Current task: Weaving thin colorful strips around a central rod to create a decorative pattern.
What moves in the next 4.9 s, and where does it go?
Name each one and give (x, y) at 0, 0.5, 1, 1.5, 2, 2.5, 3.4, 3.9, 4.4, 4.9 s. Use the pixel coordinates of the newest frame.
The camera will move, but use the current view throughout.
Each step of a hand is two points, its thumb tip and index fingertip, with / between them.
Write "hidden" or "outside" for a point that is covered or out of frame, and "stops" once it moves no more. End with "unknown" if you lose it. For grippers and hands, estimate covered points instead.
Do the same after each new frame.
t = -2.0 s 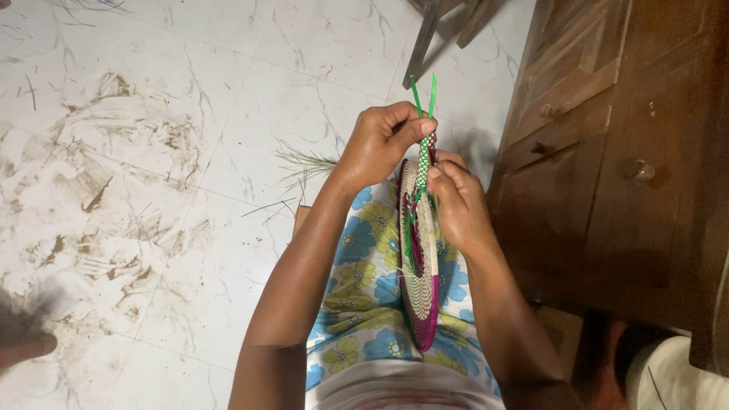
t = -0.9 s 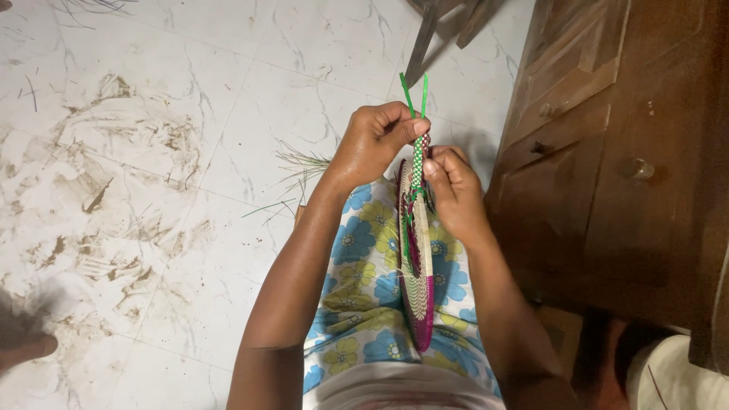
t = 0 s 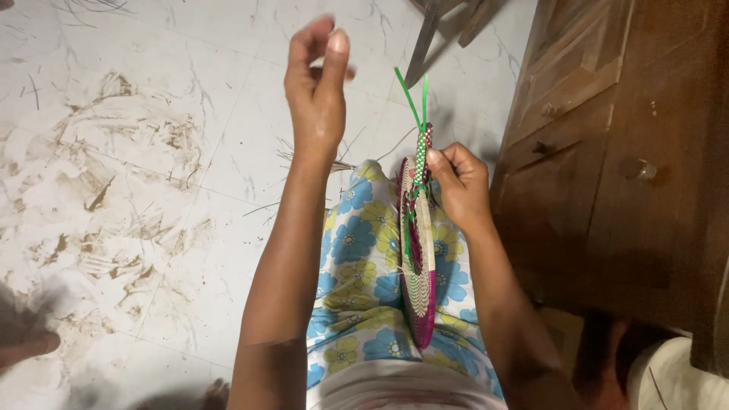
thin green strip: (408, 96) (403, 101) (404, 102) (399, 101) (386, 92) (389, 90) stops
left hand: (339, 40)/(334, 23) (427, 168)/(431, 189) (424, 166)/(420, 165) (421, 169)/(418, 177) (408, 130)/(407, 130) (401, 121)/(401, 125) (410, 129)/(407, 131) stops
right hand: (433, 154)/(441, 175) (429, 158)/(428, 174) (424, 159)/(425, 172) (422, 159)/(424, 175) (413, 168)/(419, 183) (413, 170)/(420, 185) (438, 167)/(431, 176) stops

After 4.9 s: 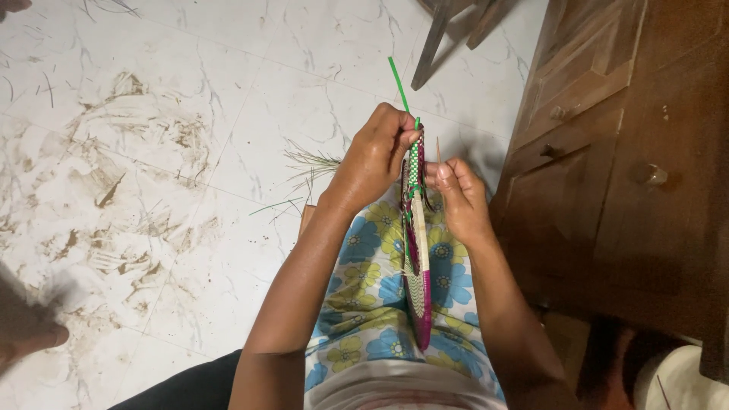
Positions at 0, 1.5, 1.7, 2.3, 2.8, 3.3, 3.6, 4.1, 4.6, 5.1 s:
thin green strip: (399, 87) (400, 92) (402, 85) (401, 86) (401, 97) (402, 99) (403, 104) (407, 111) (409, 108) (415, 103)
thin wooden needle: (439, 157) (445, 167) (444, 169) (445, 170) (449, 170) (442, 165) (442, 162) (441, 167) (447, 165) (442, 169)
left hand: (417, 133)/(412, 132) (415, 140)/(410, 134) (414, 133)/(411, 132) (417, 135)/(413, 133) (426, 154)/(412, 150) (422, 178)/(416, 178) (420, 189)/(411, 184) (424, 155)/(413, 135) (424, 216)/(417, 215) (428, 160)/(416, 125)

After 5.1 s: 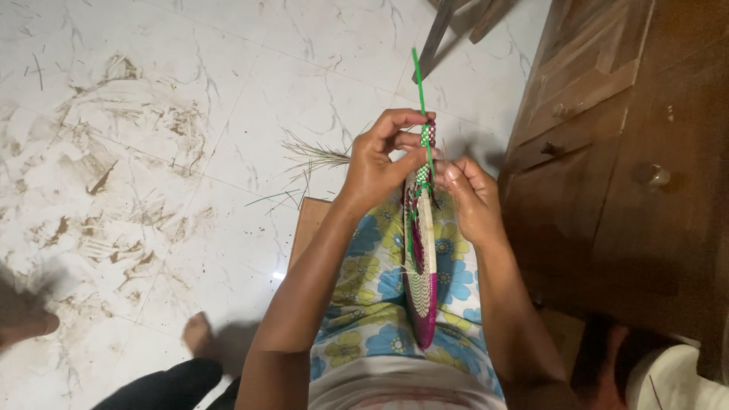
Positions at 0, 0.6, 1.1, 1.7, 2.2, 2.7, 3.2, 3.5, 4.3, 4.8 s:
thin green strip: (421, 97) (418, 79) (420, 75) (422, 75) (422, 75) (422, 75) (421, 73) (422, 74) (416, 88) (425, 104)
thin wooden needle: (445, 165) (450, 187) (444, 223) (445, 226) (446, 226) hidden hidden hidden hidden hidden
left hand: (433, 155)/(422, 120) (426, 121)/(427, 122) (428, 122)/(429, 123) (432, 122)/(431, 124) (432, 122)/(433, 123) (431, 122)/(430, 123) (429, 122)/(428, 123) (430, 121)/(429, 123) (403, 99)/(403, 154) (421, 148)/(422, 174)
right hand: (451, 168)/(448, 178) (452, 162)/(444, 183) (435, 179)/(435, 200) (434, 175)/(436, 197) (433, 176)/(435, 198) (432, 173)/(435, 195) (435, 168)/(434, 186) (435, 158)/(435, 174) (434, 154)/(436, 169) (440, 155)/(439, 173)

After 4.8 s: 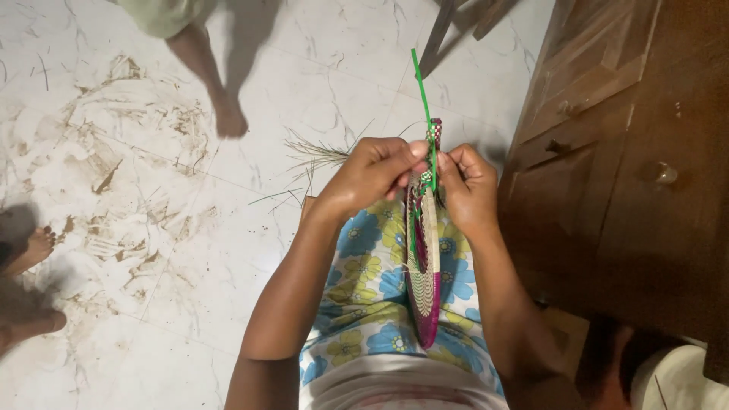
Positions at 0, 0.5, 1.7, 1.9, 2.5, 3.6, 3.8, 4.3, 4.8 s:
thin green strip: (426, 102) (418, 95) (416, 85) (413, 85) (415, 86) (418, 85) (420, 85) (418, 89) (432, 90)
thin wooden needle: hidden hidden hidden hidden hidden (449, 163) (448, 163) (447, 155) (452, 138)
left hand: (422, 147)/(423, 173) (433, 168)/(430, 161) (424, 125)/(423, 126) (424, 127)/(421, 127) (424, 130)/(422, 130) (430, 134)/(429, 138) (429, 140)/(429, 145) (432, 156)/(428, 155) (439, 165)/(431, 163)
right hand: (442, 154)/(441, 172) (439, 155)/(438, 171) (436, 166)/(435, 182) (438, 171)/(436, 186) (442, 171)/(440, 190) (452, 168)/(445, 182) (453, 168)/(447, 184) (452, 162)/(449, 169) (463, 145)/(455, 133)

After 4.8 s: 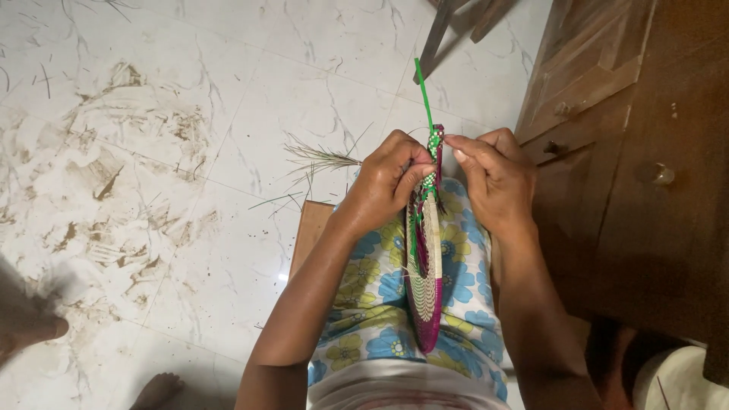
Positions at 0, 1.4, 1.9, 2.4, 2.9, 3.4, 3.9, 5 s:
thin green strip: (425, 93) (420, 111) (422, 104) (419, 83) (416, 100) (452, 101) (442, 94) (429, 98)
long cream strip: hidden hidden hidden hidden (377, 83) (402, 229) (474, 207) (544, 185)
left hand: (434, 167)/(426, 165) (433, 192)/(422, 190) (421, 130)/(433, 118) (420, 120)/(421, 120) (408, 112)/(412, 115) (450, 215)/(452, 219) (401, 231)/(418, 205) (389, 136)/(383, 96)
right hand: (458, 148)/(449, 136) (426, 147)/(428, 136) (422, 158)/(428, 137) (425, 154)/(441, 119) (422, 132)/(425, 125) (421, 145)/(444, 118) (444, 135)/(441, 128) (442, 139)/(435, 134)

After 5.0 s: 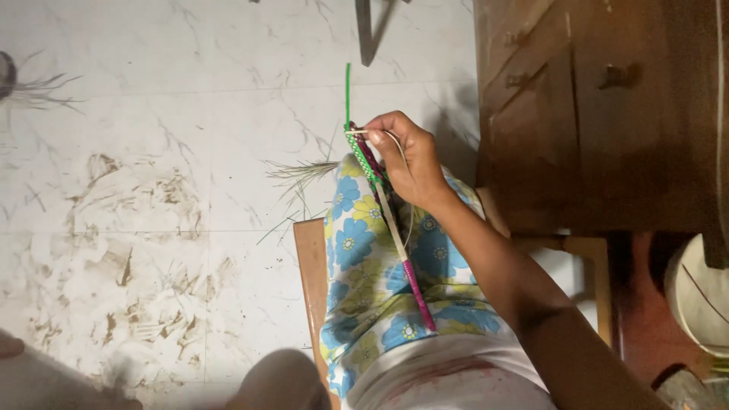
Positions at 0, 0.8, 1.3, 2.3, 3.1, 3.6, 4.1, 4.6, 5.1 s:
round woven piece with magenta rim and green-white handle: (393, 232) (352, 237) (372, 224) (374, 212) (375, 206) (379, 201) (388, 202) (392, 195) (387, 199)
thin green strip: (347, 96) (276, 172) (312, 128) (315, 125) (315, 98) (327, 90) (355, 74) (370, 58) (354, 85)
thin wooden needle: hidden hidden hidden outside hidden hidden hidden (386, 78) (402, 86)
long cream strip: (410, 182) (478, 33) outside outside outside hidden hidden hidden hidden
left hand: (309, 155)/(287, 121) (266, 157)/(260, 159) (320, 141)/(314, 137) (325, 137)/(314, 135) (329, 118)/(318, 113) (341, 105)/(333, 103) (358, 95)/(353, 94) (353, 85)/(357, 86) (362, 102)/(361, 89)
right hand: (376, 129)/(368, 126) outside outside (656, 138)/(626, 124) outside unknown

